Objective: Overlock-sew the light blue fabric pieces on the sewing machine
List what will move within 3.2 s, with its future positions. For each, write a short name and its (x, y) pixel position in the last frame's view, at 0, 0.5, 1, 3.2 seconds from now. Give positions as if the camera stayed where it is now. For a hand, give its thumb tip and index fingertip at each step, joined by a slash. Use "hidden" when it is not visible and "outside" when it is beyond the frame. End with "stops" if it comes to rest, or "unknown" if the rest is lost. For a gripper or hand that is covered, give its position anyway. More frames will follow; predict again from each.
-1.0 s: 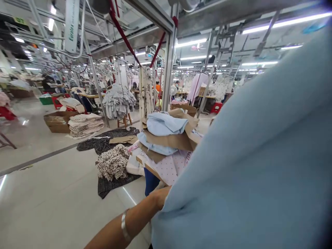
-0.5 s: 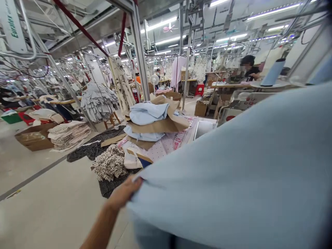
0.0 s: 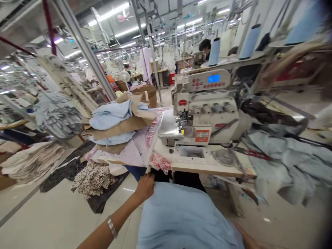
stack of light blue fabric pieces: (184, 218) (182, 203) stops
left hand: (154, 185)/(158, 182) (228, 199)/(230, 197) (233, 195)/(236, 202) (127, 118)/(131, 119)
right hand: (234, 214)/(228, 220) (235, 205)/(230, 201) (243, 201)/(235, 203) (187, 135)/(186, 139)

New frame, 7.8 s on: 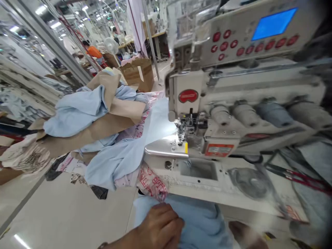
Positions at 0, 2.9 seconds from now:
left hand: (176, 223)/(186, 225) (86, 148)/(99, 138)
right hand: (223, 220)/(223, 232) (194, 165)/(196, 160)

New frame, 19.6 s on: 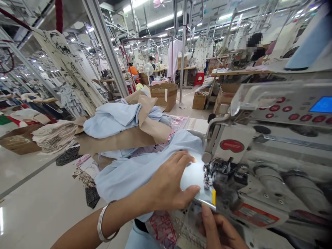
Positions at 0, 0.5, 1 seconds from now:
light blue fabric piece: (145, 169) (141, 169) (145, 178)
left hand: (195, 186)/(199, 164) (195, 163)/(196, 152) outside

